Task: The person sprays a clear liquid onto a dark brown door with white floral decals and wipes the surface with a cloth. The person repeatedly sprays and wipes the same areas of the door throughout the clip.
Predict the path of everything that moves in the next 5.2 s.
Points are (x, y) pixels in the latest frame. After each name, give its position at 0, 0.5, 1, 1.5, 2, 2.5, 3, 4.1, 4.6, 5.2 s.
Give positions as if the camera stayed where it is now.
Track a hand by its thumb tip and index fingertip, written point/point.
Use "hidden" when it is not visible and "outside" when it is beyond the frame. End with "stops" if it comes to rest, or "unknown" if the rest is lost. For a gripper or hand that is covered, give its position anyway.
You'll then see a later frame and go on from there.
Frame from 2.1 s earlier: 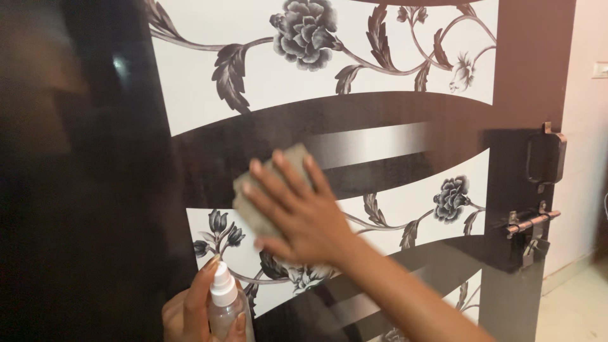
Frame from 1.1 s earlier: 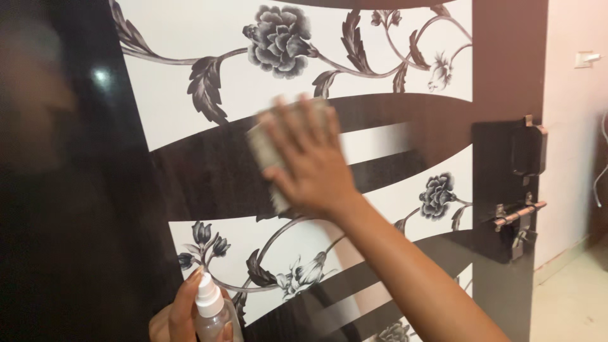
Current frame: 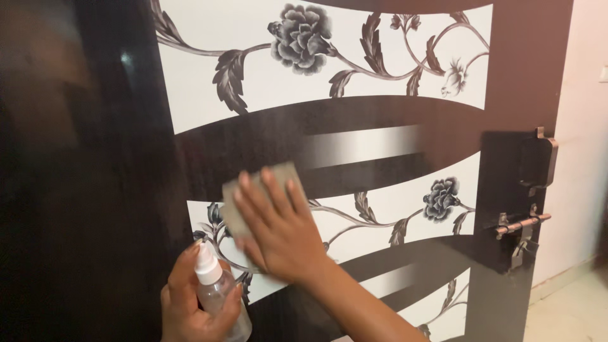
clear spray bottle with white nozzle: (220, 294) (232, 272) (207, 264) (206, 272) (207, 275) (200, 282) (149, 326) (143, 324) (139, 326) (137, 322)
gray-green cleaning cloth: (264, 209) (324, 259) (330, 262) (329, 264) (328, 263) (329, 266) (252, 281) (416, 200) (228, 268) (209, 175)
left hand: (237, 287)/(200, 243) (256, 269)/(216, 207) (235, 237)/(208, 186) (233, 242)/(199, 204) (235, 251)/(216, 205) (221, 257)/(191, 208) (164, 293)/(131, 249) (158, 295)/(117, 253) (154, 297)/(111, 255) (153, 291)/(110, 250)
right hand: (240, 238)/(242, 193) (310, 286)/(304, 249) (314, 289)/(307, 253) (313, 291)/(307, 254) (312, 290)/(306, 253) (311, 292)/(305, 255) (247, 331)/(216, 290) (393, 188)/(422, 161) (223, 309)/(209, 265) (188, 210)/(196, 155)

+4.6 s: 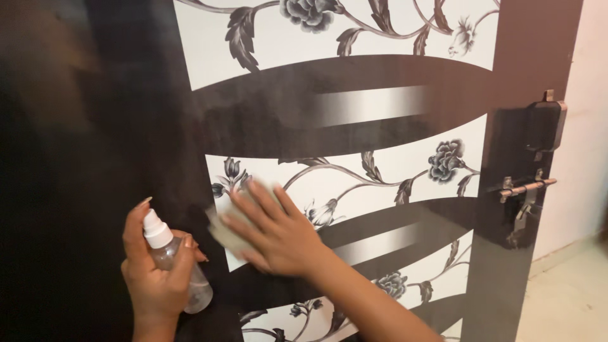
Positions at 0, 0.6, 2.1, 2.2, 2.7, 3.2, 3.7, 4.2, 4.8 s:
gray-green cleaning cloth: (246, 220) (228, 134) (247, 171) (300, 110) (309, 234) (392, 103) (304, 224) (241, 207) (325, 128)
right hand: (243, 256)/(230, 217) (210, 166)/(215, 115) (240, 212)/(220, 170) (280, 141)/(288, 86) (290, 267)/(288, 223) (363, 95)/(399, 65) (291, 253)/(283, 214) (230, 241)/(217, 196) (293, 128)/(317, 89)

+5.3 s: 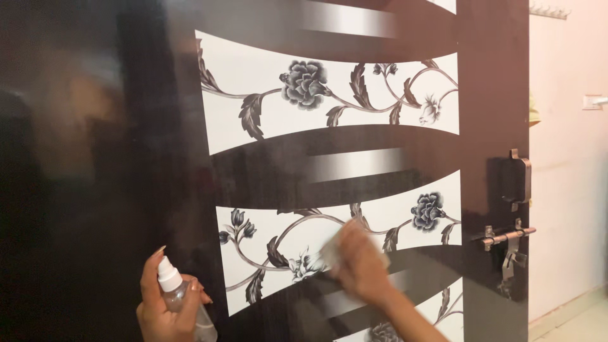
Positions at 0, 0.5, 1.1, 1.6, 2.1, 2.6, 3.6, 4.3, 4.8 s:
gray-green cleaning cloth: (351, 247) (300, 293) (326, 232) (327, 236) (321, 170) (282, 284) (265, 278) (251, 223) (337, 149)
right hand: (329, 265)/(334, 234) (288, 307)/(272, 296) (343, 215)/(341, 205) (329, 235)/(332, 215) (288, 203)/(301, 162) (260, 331)/(251, 288) (248, 332)/(232, 291) (225, 297)/(221, 233) (313, 174)/(315, 143)

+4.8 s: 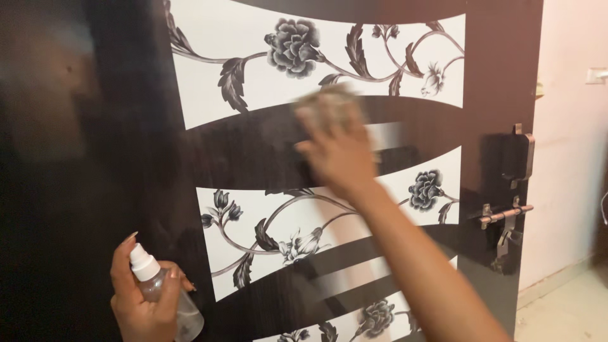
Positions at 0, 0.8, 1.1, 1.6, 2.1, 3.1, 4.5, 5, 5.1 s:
gray-green cleaning cloth: (332, 122) (281, 268) (373, 176) (253, 237) (381, 232) (294, 179) (290, 235) (318, 186) (262, 191)
right hand: (305, 150)/(307, 115) (267, 331)/(247, 281) (332, 185)/(357, 151) (249, 283)/(230, 248) (356, 236)/(374, 208) (273, 196)/(289, 160) (264, 261)/(267, 223) (290, 199)/(301, 161) (234, 219)/(234, 178)

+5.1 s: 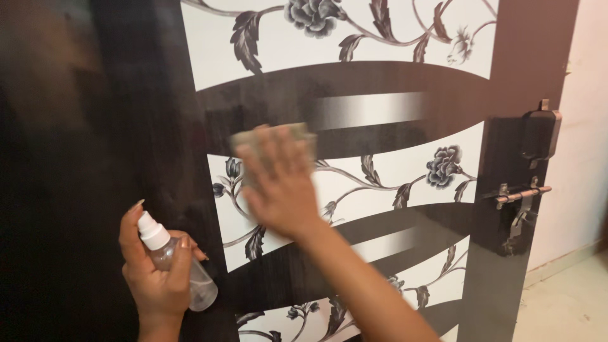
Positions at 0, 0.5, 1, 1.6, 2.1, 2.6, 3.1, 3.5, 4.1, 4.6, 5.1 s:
gray-green cleaning cloth: (275, 161) (292, 122) (320, 260) (363, 230) (373, 176) (321, 176) (319, 256) (355, 163) (334, 236) (265, 204) (362, 184)
right hand: (245, 189)/(246, 146) (271, 156)/(266, 112) (292, 276)/(303, 238) (338, 230)/(362, 197) (356, 176)/(372, 143) (294, 179)/(309, 141) (303, 287)/(291, 252) (333, 164)/(356, 131) (317, 263)/(313, 226) (231, 237)/(217, 205) (330, 190)/(340, 154)

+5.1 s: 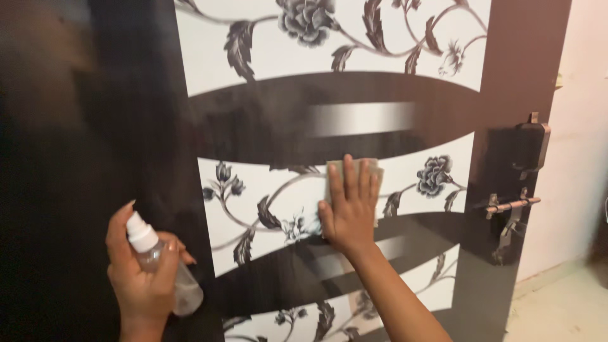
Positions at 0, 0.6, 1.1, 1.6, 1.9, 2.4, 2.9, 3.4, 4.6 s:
clear spray bottle with white nozzle: (162, 263) (274, 255) (277, 254) (275, 252) (225, 271) (170, 300) stops
gray-green cleaning cloth: (351, 195) (364, 212) (367, 214) (367, 213) (369, 215) (322, 233) (360, 222) (343, 180) (353, 177)
left hand: (171, 239)/(136, 203) (286, 243)/(285, 203) (288, 244)/(286, 206) (286, 240)/(279, 200) (238, 254)/(222, 213) (177, 279)/(141, 246) (179, 281)/(146, 246) stops
right hand: (320, 200)/(330, 165) (334, 217)/(342, 183) (336, 217)/(345, 184) (337, 219)/(344, 185) (338, 219)/(345, 185) (297, 233)/(311, 199) (345, 212)/(368, 186) (320, 198)/(323, 163) (331, 181)/(350, 148)

